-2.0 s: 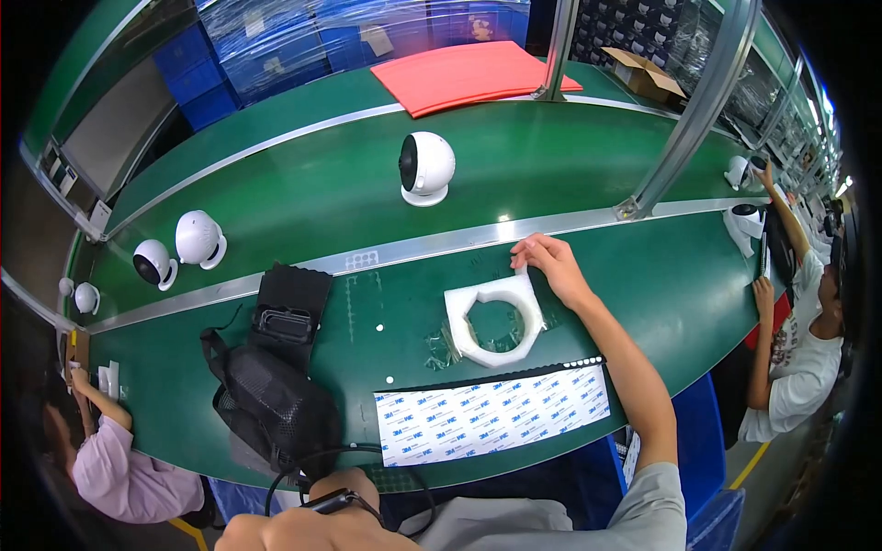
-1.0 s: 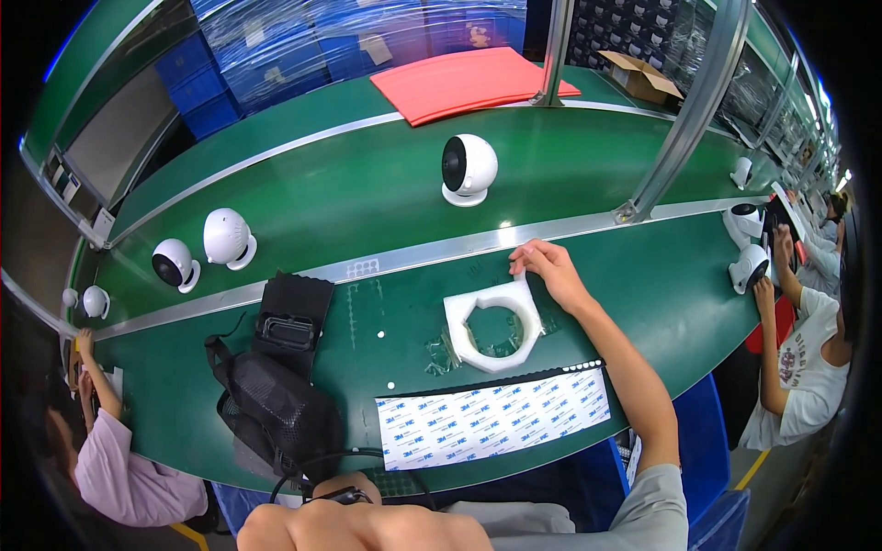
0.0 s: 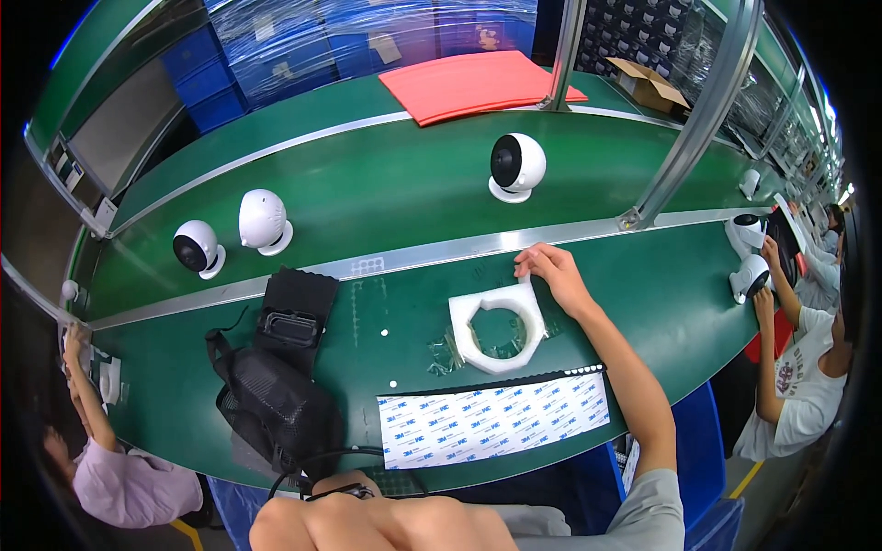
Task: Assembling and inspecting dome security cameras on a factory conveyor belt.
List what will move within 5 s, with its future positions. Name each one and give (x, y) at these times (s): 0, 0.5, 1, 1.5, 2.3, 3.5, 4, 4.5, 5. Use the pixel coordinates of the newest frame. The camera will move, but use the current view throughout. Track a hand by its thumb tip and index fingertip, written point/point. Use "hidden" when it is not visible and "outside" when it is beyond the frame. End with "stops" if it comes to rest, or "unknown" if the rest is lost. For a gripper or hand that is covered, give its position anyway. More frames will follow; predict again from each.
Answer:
white dome security camera: (517, 165) (517, 165) (517, 165) (517, 165) (517, 165) (512, 329) stops
right hand: (529, 249)/(516, 261) (532, 248)/(518, 260) (531, 248)/(518, 260) (530, 248)/(516, 260) (547, 198)/(548, 179) (526, 319)/(509, 269) (555, 363)/(561, 352) (556, 374)/(557, 368) (550, 371)/(553, 362)

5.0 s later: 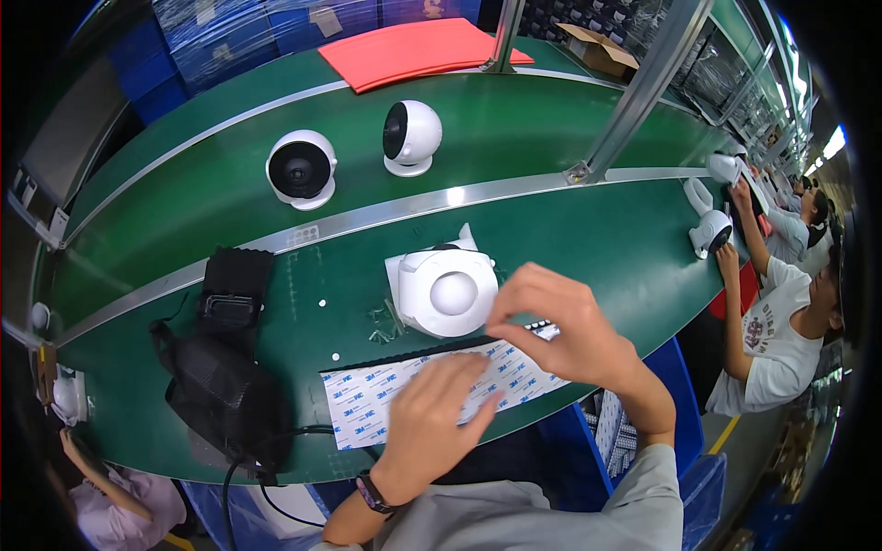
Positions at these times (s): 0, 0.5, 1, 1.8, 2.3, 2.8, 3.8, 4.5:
small black rubber foot pad: hidden (423, 252) hidden hidden hidden hidden (428, 270) (428, 270)
small black rubber foot pad: hidden (436, 268) (430, 269) (472, 274) stops
left hand: (489, 397)/(480, 351) (433, 289)/(420, 255) (434, 289)/(421, 256) (433, 266)/(421, 266) (433, 268)/(421, 268) (436, 269)/(423, 268) (502, 395)/(484, 349) (437, 340)/(432, 328)
right hand: (495, 326)/(496, 316) (450, 259)/(442, 246) (441, 261)/(436, 246) (489, 267)/(493, 268) (485, 267)/(491, 265) (482, 263)/(490, 258) (496, 336)/(493, 330) (443, 328)/(436, 311)

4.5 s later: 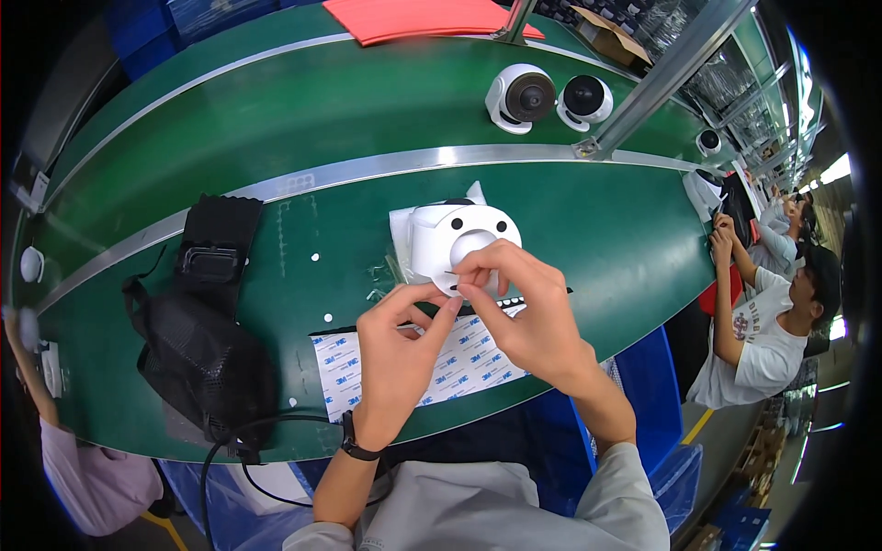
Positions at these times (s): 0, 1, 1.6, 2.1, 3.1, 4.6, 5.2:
white dome security camera: (464, 245) (464, 245) (469, 249) (471, 249) (471, 250) (446, 249) (415, 261)
small black rubber foot pad: (455, 287) (455, 283) (501, 284) (499, 286) (499, 283) hidden hidden
left hand: (452, 304)/(445, 291) (460, 311)/(452, 290) (455, 283)/(450, 296) (455, 282)/(451, 296) (483, 347)/(468, 323) (438, 319)/(452, 293) (429, 336)/(384, 275)
right hand: (464, 291)/(461, 271) (463, 282)/(457, 262) (508, 288)/(512, 279) (508, 285)/(511, 278) (494, 307)/(496, 298) (488, 299)/(496, 283) (453, 327)/(402, 175)

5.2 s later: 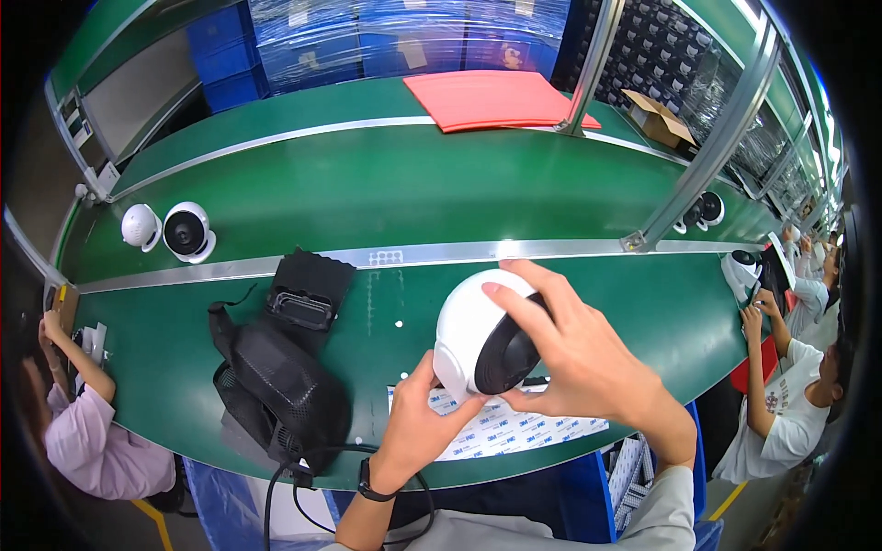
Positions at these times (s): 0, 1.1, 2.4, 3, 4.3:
white dome security camera: (489, 335) (614, 193) stops
left hand: (488, 395)/(458, 343) (480, 388)/(470, 379) (475, 398)/(470, 387) (537, 425)/(535, 379) (576, 525)/(588, 415)
right hand: (509, 388)/(489, 273) (567, 291)/(586, 249) (582, 330)/(579, 328) (542, 380)/(547, 372) (530, 384)/(532, 375)

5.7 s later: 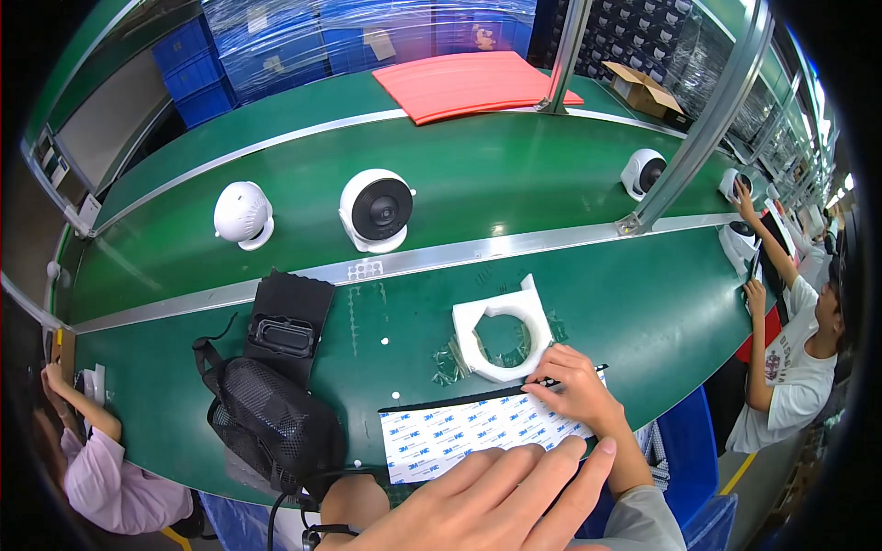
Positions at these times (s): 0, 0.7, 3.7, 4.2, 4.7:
right hand: (527, 390)/(533, 382) (527, 390)/(534, 383) (525, 386)/(534, 379) (532, 381)/(541, 376) (476, 236)/(480, 176)

